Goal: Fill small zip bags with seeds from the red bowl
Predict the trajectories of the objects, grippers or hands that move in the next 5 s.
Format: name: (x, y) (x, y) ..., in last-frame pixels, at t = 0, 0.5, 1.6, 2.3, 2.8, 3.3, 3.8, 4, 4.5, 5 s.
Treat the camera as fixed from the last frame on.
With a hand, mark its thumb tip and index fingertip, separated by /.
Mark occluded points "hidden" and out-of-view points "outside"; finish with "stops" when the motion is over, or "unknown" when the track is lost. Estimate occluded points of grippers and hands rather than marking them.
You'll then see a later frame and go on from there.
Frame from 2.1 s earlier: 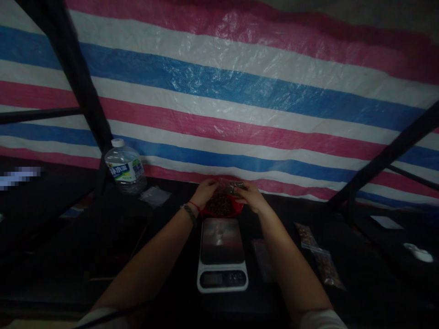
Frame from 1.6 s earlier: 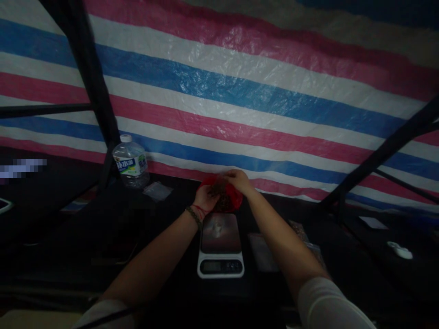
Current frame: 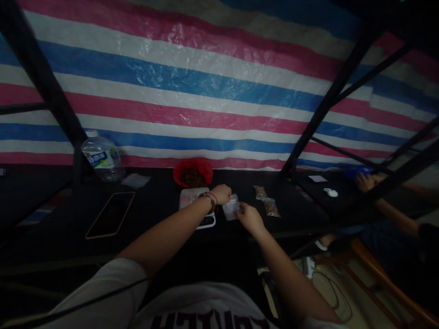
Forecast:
stack of empty clear zip bags: (230, 214) (233, 210) (240, 213) (156, 179) (152, 209) (153, 200) stops
small clear zip bag of seeds: (271, 207) (271, 207) (271, 207) (270, 205) (267, 202) (216, 167) (197, 159) (193, 166) (195, 171) (196, 172)
left hand: (228, 200)/(230, 200) (229, 204)/(231, 202) (236, 207)/(238, 204) (151, 179)/(150, 173) (158, 196)/(161, 194) unknown
right hand: (236, 212)/(237, 204) (237, 213)/(240, 206) (246, 213)/(243, 212) (267, 208)/(277, 204) (266, 208)/(270, 197) (222, 175)/(218, 161) (198, 162)/(200, 160) (190, 170)/(195, 170) (198, 170)/(199, 174) (201, 166)/(201, 170)

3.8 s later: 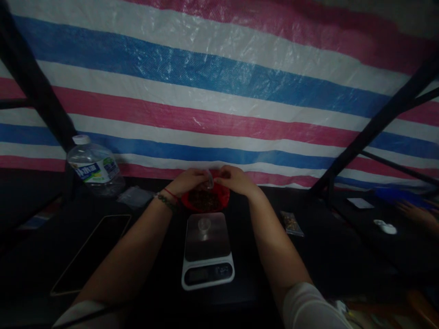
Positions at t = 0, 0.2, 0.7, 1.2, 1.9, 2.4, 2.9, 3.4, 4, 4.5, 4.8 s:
small clear zip bag of seeds: (213, 178) (208, 188) (210, 193) (211, 194) (213, 182) (204, 180) (206, 177) (207, 176) (208, 192) (197, 218) (130, 229)
left hand: (211, 179)/(211, 184) (211, 185)/(210, 190) (214, 189)/(211, 195) (206, 187)/(205, 193) (201, 176)/(203, 177) (194, 179)/(197, 178) (193, 176)/(196, 174) (200, 174)/(202, 172) (201, 182)/(201, 182) (185, 206)/(185, 203) (149, 207)/(155, 206)
right hand: (214, 182)/(216, 178) (203, 193)/(209, 191) (214, 191)/(214, 197) (218, 186)/(217, 191) (219, 180)/(221, 171) (209, 171)/(206, 170) (211, 169)/(207, 168) (214, 171)/(213, 170) (221, 189)/(220, 191) (220, 205)/(217, 208) (246, 209)/(240, 204)

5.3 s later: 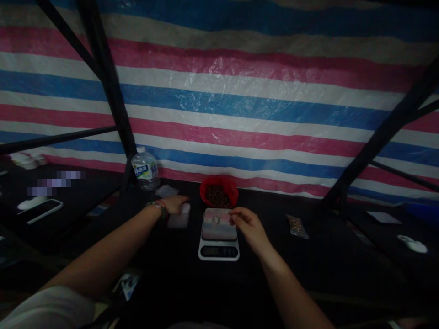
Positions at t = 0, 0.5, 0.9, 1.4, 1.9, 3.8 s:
stack of empty clear zip bags: (179, 217) (179, 228) (175, 233) (176, 235) (177, 217) (179, 204)
small clear zip bag of seeds: (297, 227) (297, 227) (297, 227) (297, 227) (288, 217) (221, 187)
left hand: (178, 213)/(189, 204) (172, 227)/(172, 222) (165, 243)/(166, 218) (167, 237)/(170, 225) (177, 206)/(178, 204) unknown
right hand: (231, 216)/(228, 215) (181, 238)/(180, 218) (175, 244)/(173, 231) (177, 237)/(174, 238) (283, 220)/(283, 209) (222, 186)/(220, 190)

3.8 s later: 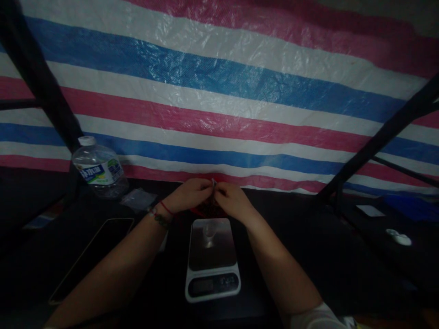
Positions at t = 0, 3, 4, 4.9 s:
small clear zip bag of seeds: (214, 193) (208, 186) (213, 192) (200, 187)
right hand: (216, 193)/(214, 200) (216, 179)/(211, 175) (217, 198)/(217, 195) (215, 202)/(215, 199)

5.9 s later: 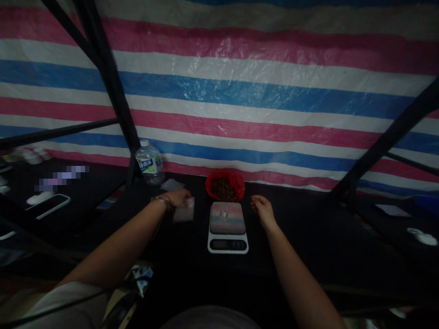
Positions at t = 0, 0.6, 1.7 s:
stack of empty clear zip bags: (184, 211) (187, 218) (177, 232)
left hand: (187, 207)/(191, 201) (186, 216)/(184, 204) (175, 234)/(184, 215)
right hand: (253, 197)/(252, 197) (197, 220)/(194, 211) (185, 234)/(182, 232)

